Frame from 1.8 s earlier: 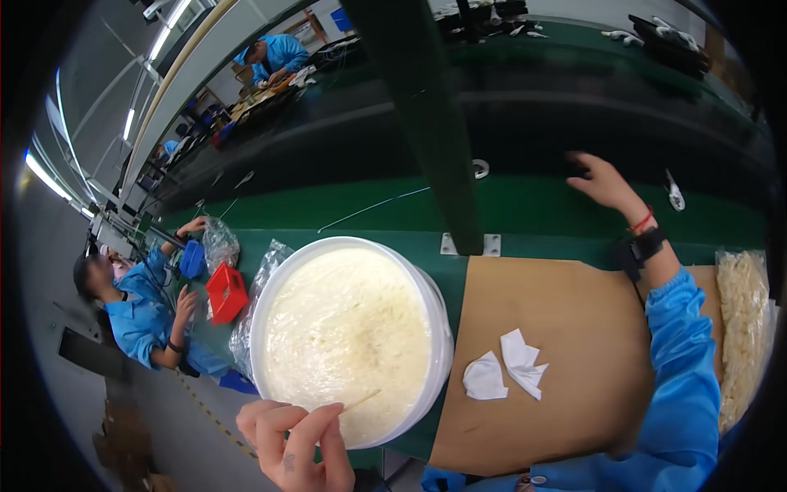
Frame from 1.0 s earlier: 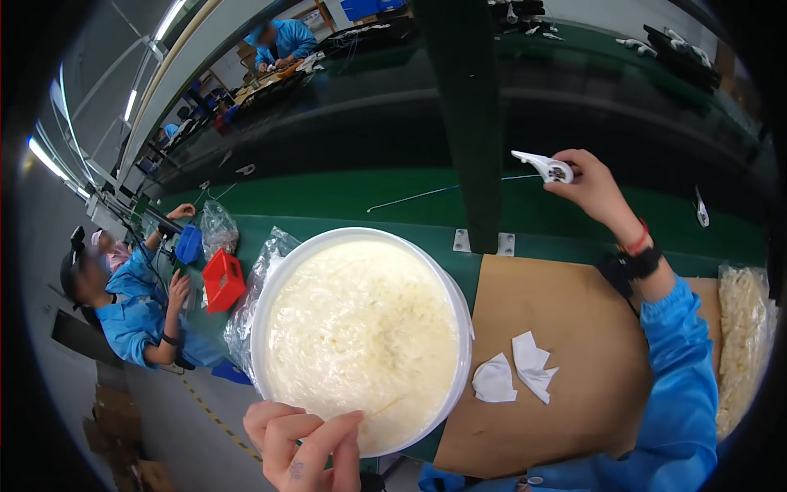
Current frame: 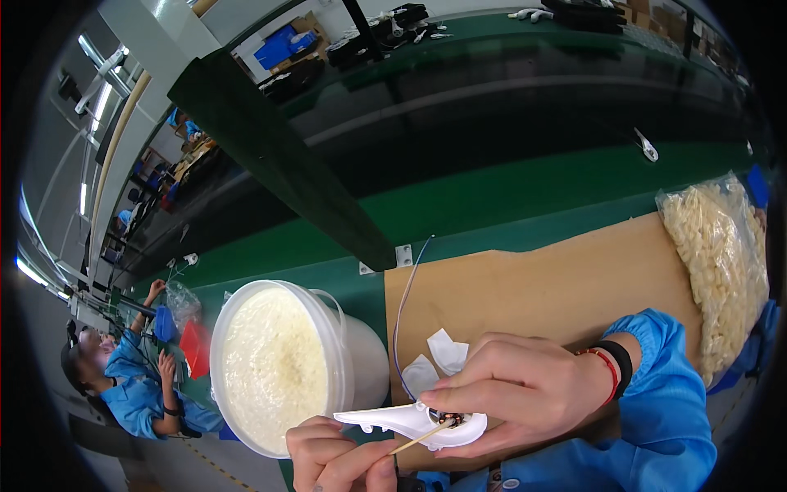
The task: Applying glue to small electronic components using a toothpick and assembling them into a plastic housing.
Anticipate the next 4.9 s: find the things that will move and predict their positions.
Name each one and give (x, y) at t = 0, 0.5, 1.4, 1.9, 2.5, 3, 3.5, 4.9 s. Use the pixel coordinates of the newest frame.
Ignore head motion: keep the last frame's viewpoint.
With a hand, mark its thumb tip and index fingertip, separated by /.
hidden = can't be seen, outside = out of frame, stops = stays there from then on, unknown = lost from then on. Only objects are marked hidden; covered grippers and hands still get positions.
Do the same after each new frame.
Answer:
wooden toothpick: (419, 438) (417, 433) (361, 457) (428, 376) (469, 314) (432, 300) (430, 295) (466, 293)
white plastic housing with wire: (424, 423) (423, 416) (577, 114) (599, 146) (644, 146) stops
left hand: (393, 446)/(384, 436) (393, 443)/(381, 433) (337, 475)/(329, 456) (366, 447)/(369, 437) (456, 325)/(464, 330) (419, 316)/(434, 312) (414, 313)/(426, 311) (456, 316)/(467, 315)
right hand: (446, 433)/(434, 393) (444, 431)/(435, 391) (478, 182)/(493, 135) (566, 162)/(587, 146) (493, 200)/(488, 204) (500, 203)/(492, 204) (463, 307)/(448, 300) (467, 308)/(457, 313)

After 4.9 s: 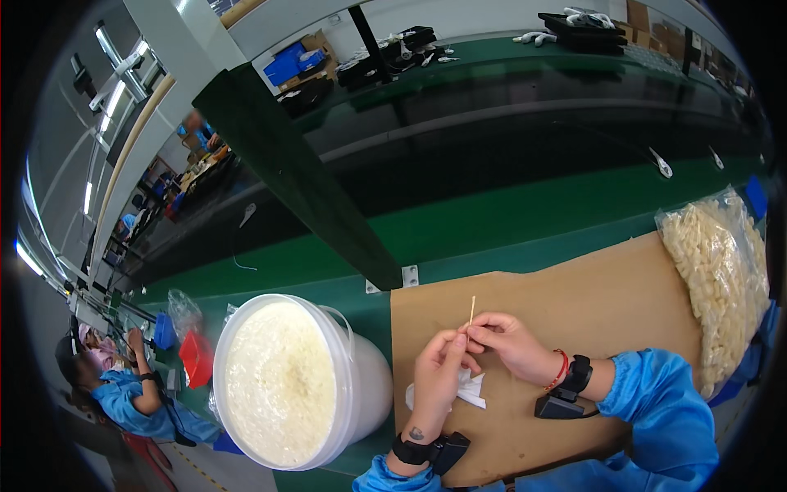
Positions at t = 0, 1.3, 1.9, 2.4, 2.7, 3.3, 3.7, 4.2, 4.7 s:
wooden toothpick: (471, 312) (468, 326) (470, 322) (469, 321) (457, 344) (283, 395) (291, 387) (288, 382) (351, 432)
left hand: (461, 335)/(471, 335) (464, 354)/(469, 348) (461, 350)/(468, 340) (463, 345)/(467, 337) (447, 374)/(439, 362) (267, 414)/(265, 404) (277, 406)/(274, 397) (277, 405)/(274, 396) (324, 443)/(318, 435)
right hand: (472, 328)/(461, 332) (472, 339)/(455, 347) (472, 337)/(455, 347) (470, 336)/(451, 330) (472, 336)/(455, 332) (465, 342)/(452, 344) (466, 343)/(453, 347) (467, 343)/(454, 347) (461, 320)/(452, 321)

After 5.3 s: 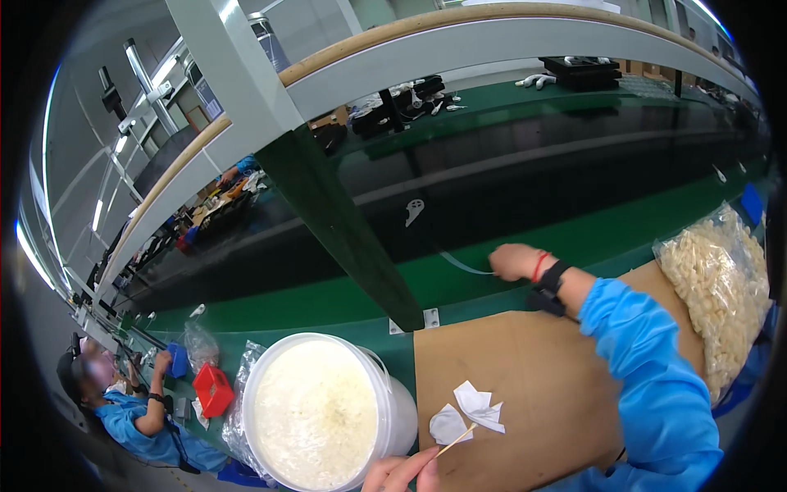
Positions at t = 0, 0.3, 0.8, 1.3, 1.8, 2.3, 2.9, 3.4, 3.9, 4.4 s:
wooden toothpick: (456, 440) (482, 429) (468, 436) (476, 458) (481, 449) (493, 454) (508, 439) (510, 436) (514, 436) (500, 445)
white plastic housing with wire: (414, 210) (491, 256) (502, 248) (537, 381) (706, 162) (584, 361) (591, 352) (600, 336) (605, 331) (590, 352)
left hand: (431, 458)/(429, 447) (453, 446)/(454, 439) (441, 451)/(444, 441) (446, 469)/(445, 460) (455, 461)/(453, 457) (464, 464)/(463, 460) (483, 446)/(483, 442) (485, 446)/(486, 438) (486, 449)/(489, 441) (474, 458)/(471, 450)
right hand: (501, 272)/(502, 270) (592, 224)/(593, 220) (503, 259)/(494, 245) (521, 393)/(492, 383) (710, 178)/(702, 147) (557, 380)/(538, 369) (551, 405)/(545, 397) (552, 404)/(549, 398) (551, 404)/(552, 397) (551, 400)/(537, 393)

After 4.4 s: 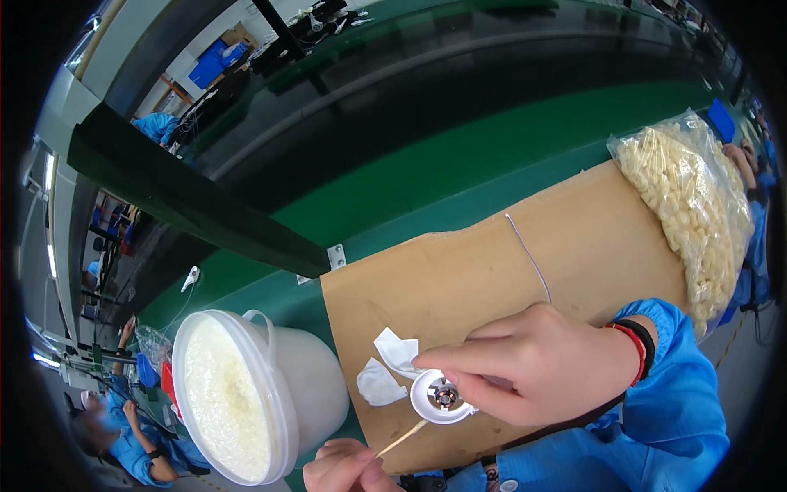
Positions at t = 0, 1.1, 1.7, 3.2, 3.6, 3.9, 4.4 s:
wooden toothpick: (402, 439) (372, 440) (293, 477) (251, 448) stops
white plastic housing with wire: (444, 395) (480, 59) stops
left hand: (368, 458)/(361, 448) (346, 455)/(339, 453) outside/(270, 491) (245, 467)/(238, 462) stops
right hand: (463, 379)/(441, 368) (526, 162)/(529, 156) (422, 189)/(416, 185) (463, 182)/(457, 191) unknown

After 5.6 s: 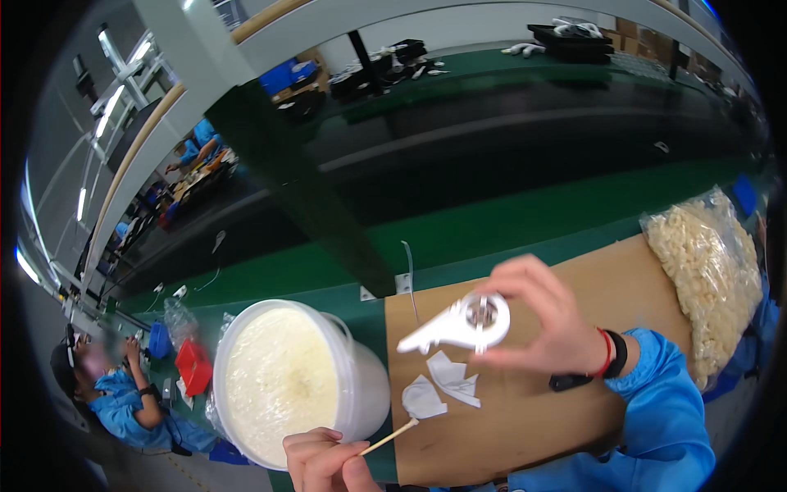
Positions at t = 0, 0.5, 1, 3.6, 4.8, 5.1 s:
wooden toothpick: (389, 438) (464, 429) (469, 427) hidden (315, 419) (289, 421)
white plastic housing with wire: (462, 325) (499, 403) (511, 398) (664, 169) stops
left hand: (354, 449)/(353, 442) (434, 442)/(429, 435) (436, 437)/(433, 431) unknown
right hand: (476, 349)/(479, 291) (487, 435)/(492, 378) (499, 426)/(500, 374) (499, 238)/(509, 208) (504, 236)/(512, 215) (516, 233)/(524, 209)

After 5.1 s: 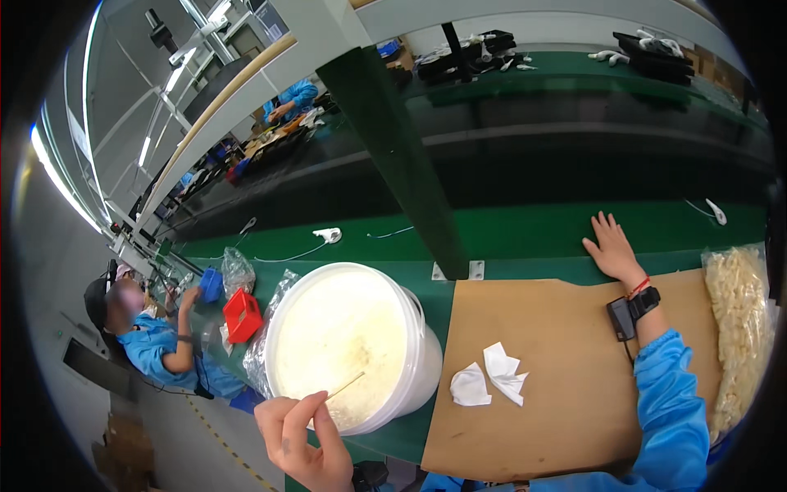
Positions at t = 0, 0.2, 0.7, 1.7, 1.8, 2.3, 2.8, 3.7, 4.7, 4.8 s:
wooden toothpick: (346, 385) (353, 376) (362, 379) (333, 383) (330, 383) (321, 381) (353, 390) (490, 443) (491, 432) (488, 432)
white plastic housing with wire: hidden hidden (477, 164) (477, 164) (477, 164) (518, 179) (518, 186) (513, 419) (509, 413) (509, 414)
left hand: (317, 404)/(320, 395) (331, 395)/(334, 385) (339, 392)/(341, 385) (305, 399)/(308, 391) (303, 397)/(305, 389) (297, 397)/(297, 388) (325, 401)/(325, 394) (453, 444)/(455, 437) (459, 436)/(457, 430) (458, 437)/(456, 431)
right hand: (586, 242)/(596, 219) (588, 239)/(598, 218) (592, 237)/(601, 218) (518, 206)/(523, 194) (504, 184)/(511, 176) (547, 169)/(545, 167) (520, 195)/(518, 177) (508, 454)/(544, 417) (506, 453)/(534, 411) (506, 453)/(534, 410)

